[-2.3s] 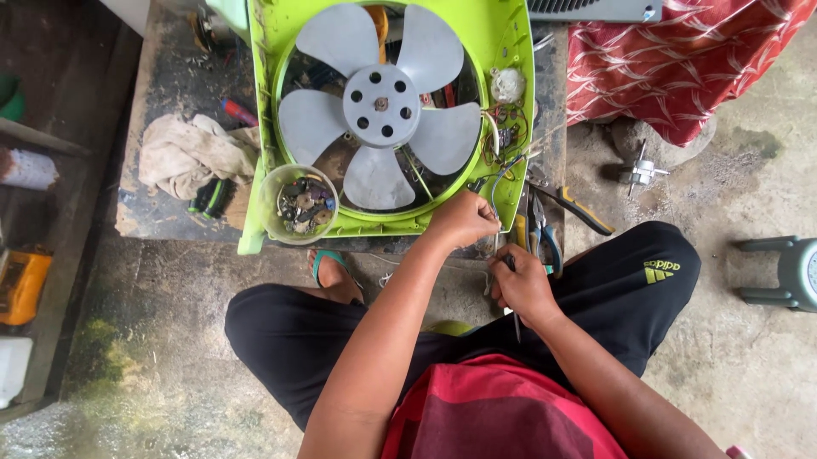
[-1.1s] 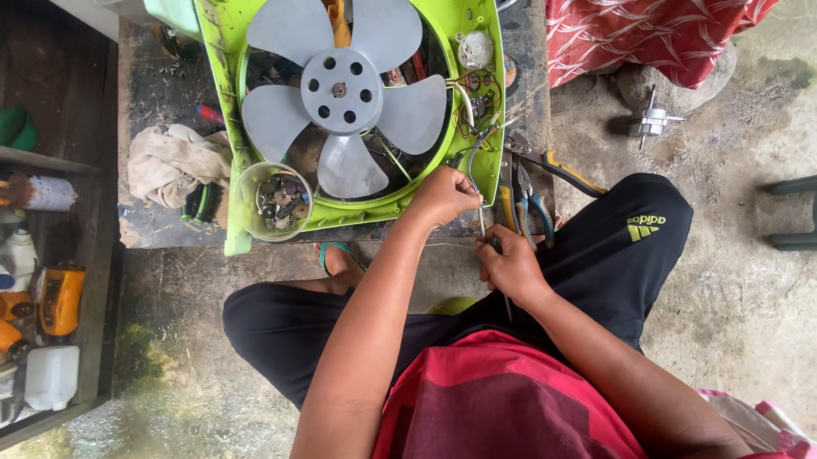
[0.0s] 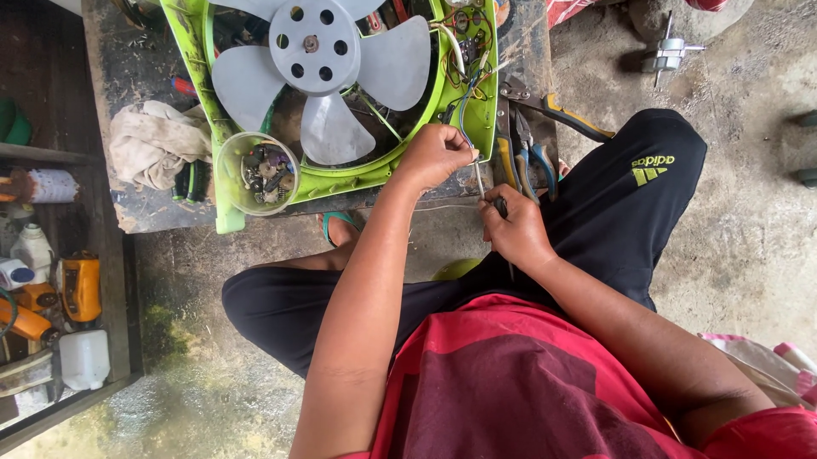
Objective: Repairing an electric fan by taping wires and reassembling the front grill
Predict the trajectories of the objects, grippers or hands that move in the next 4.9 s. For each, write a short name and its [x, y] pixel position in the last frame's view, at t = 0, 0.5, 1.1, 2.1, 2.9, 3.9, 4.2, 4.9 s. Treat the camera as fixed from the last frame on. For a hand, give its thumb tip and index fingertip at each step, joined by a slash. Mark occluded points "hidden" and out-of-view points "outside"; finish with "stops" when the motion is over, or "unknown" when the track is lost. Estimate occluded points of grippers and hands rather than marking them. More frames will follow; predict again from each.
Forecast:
black-handled screwdriver: [504, 227] [504, 227] [510, 223] [517, 219] [520, 211] [511, 208] [497, 212] [499, 219]
right hand: [484, 203]/[479, 203] [483, 205]/[479, 207] [491, 199]/[487, 203] [496, 193]/[491, 204] [491, 181]/[488, 195] [487, 174]/[484, 186] [476, 184]/[474, 194] [481, 192]/[478, 201]

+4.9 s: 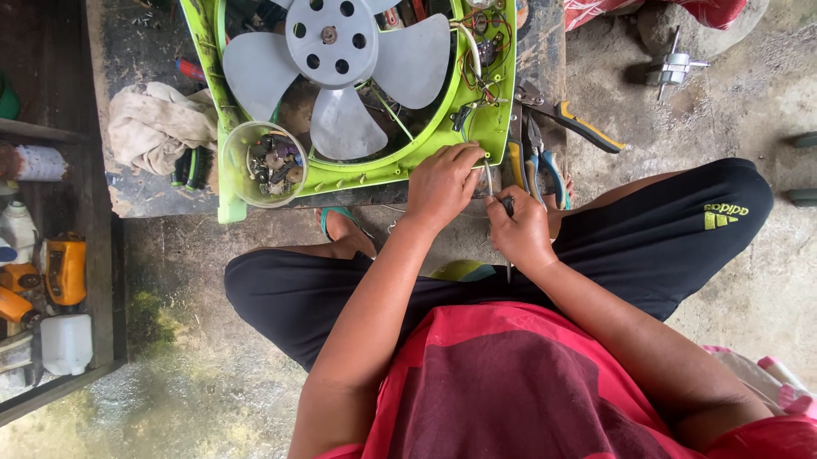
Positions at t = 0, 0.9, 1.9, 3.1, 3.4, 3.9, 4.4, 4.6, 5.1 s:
black-handled screwdriver: [508, 226] [514, 218] [511, 219] [521, 219] [524, 220] [524, 224] [532, 220] [549, 211] [297, 134]
gray power cord with wire ends: [489, 177] [491, 175] [489, 176] [490, 176] [490, 178] [491, 180] [486, 176] [476, 181] [433, 198]
left hand: [475, 169]/[482, 155] [478, 172]/[476, 164] [480, 172]/[476, 161] [479, 173]/[474, 164] [479, 173]/[474, 163] [477, 171]/[476, 164] [471, 175]/[473, 161] [451, 181]/[456, 165] [415, 193]/[418, 180]
right hand: [491, 197]/[487, 206] [497, 189]/[492, 200] [493, 192]/[489, 200] [499, 200]/[502, 187] [501, 200]/[504, 186] [502, 205]/[503, 192] [510, 202]/[511, 185] [545, 192]/[541, 161] [267, 129]/[306, 90]

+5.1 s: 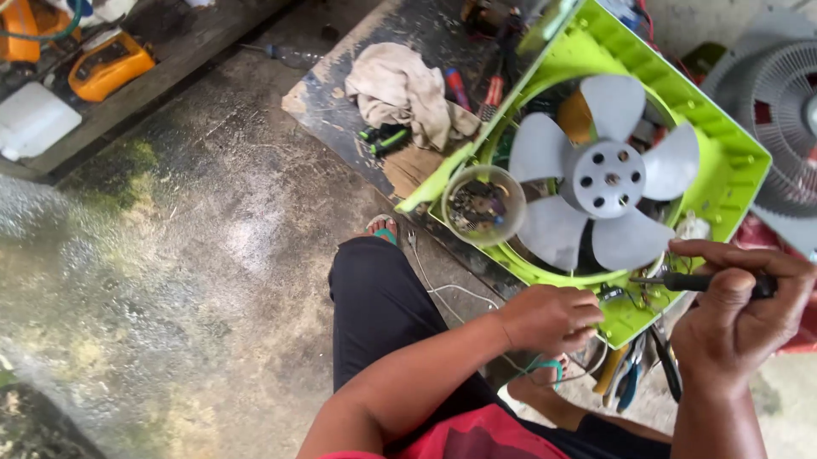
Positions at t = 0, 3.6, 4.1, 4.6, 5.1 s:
black-handled screwdriver: [715, 282] hidden [706, 311] [756, 390] [691, 379]
gray power cord with wire ends: [603, 347] hidden [589, 358] stops
left hand: [589, 330]/[596, 322] [587, 314]/[592, 316] [544, 267]/[560, 258] [514, 281]/[516, 268] [381, 297]/[378, 281]

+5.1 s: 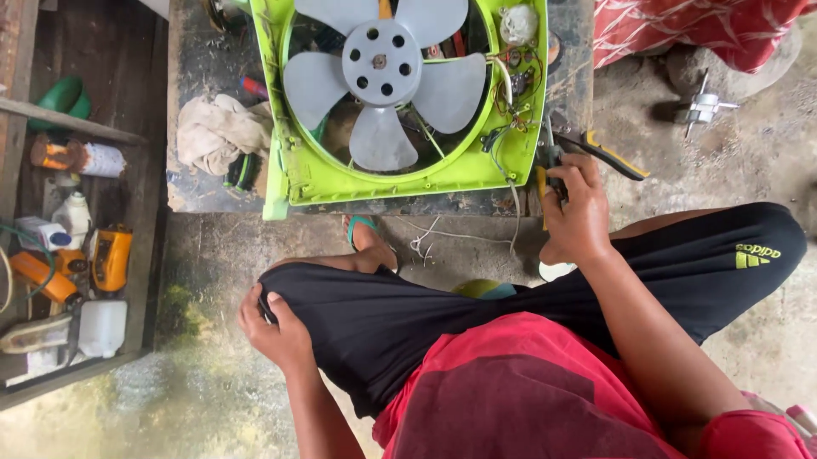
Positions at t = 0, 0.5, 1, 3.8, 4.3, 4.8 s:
roll of masking tape: hidden hidden hidden hidden [305, 233] [252, 249]
beige rag: [221, 133] [221, 133] [221, 133] hidden [234, 106] [234, 106]
left hand: [269, 296]/[258, 287] [274, 301]/[267, 297] [269, 298]/[234, 292] [72, 250]/[83, 238] [320, 236]/[317, 234] [271, 256]/[264, 254]
right hand: [554, 187]/[554, 172] [549, 195]/[552, 177] [468, 211]/[468, 201] unknown

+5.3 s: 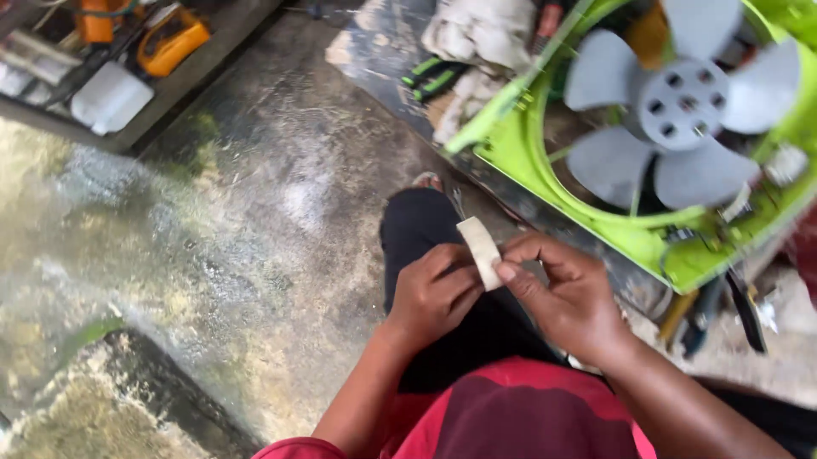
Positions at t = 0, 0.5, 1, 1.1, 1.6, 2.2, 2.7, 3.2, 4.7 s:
gray power cord with wire ends: [665, 303] [665, 303] [665, 303] [665, 303] [652, 294] [647, 306] [652, 299] [657, 295] [673, 301]
roll of masking tape: [481, 252] [659, 352] [684, 368] [689, 367] [735, 380] [706, 366] [715, 361] [696, 336] [783, 322]
left hand: [489, 277]/[486, 280] [653, 345]/[661, 335] [678, 346]/[675, 346] [682, 344]/[675, 343] [703, 312]/[682, 306] [694, 309]/[693, 317] [686, 308]/[686, 314] [694, 304]/[696, 303] [714, 312]/[704, 308]
right hand: [506, 265]/[505, 269] [645, 354]/[645, 359] [683, 374]/[690, 344] [694, 370]/[695, 344] [734, 388]/[751, 361] [709, 373]/[717, 346] [721, 364]/[726, 342] [685, 331]/[701, 311] [736, 323]/[734, 331]

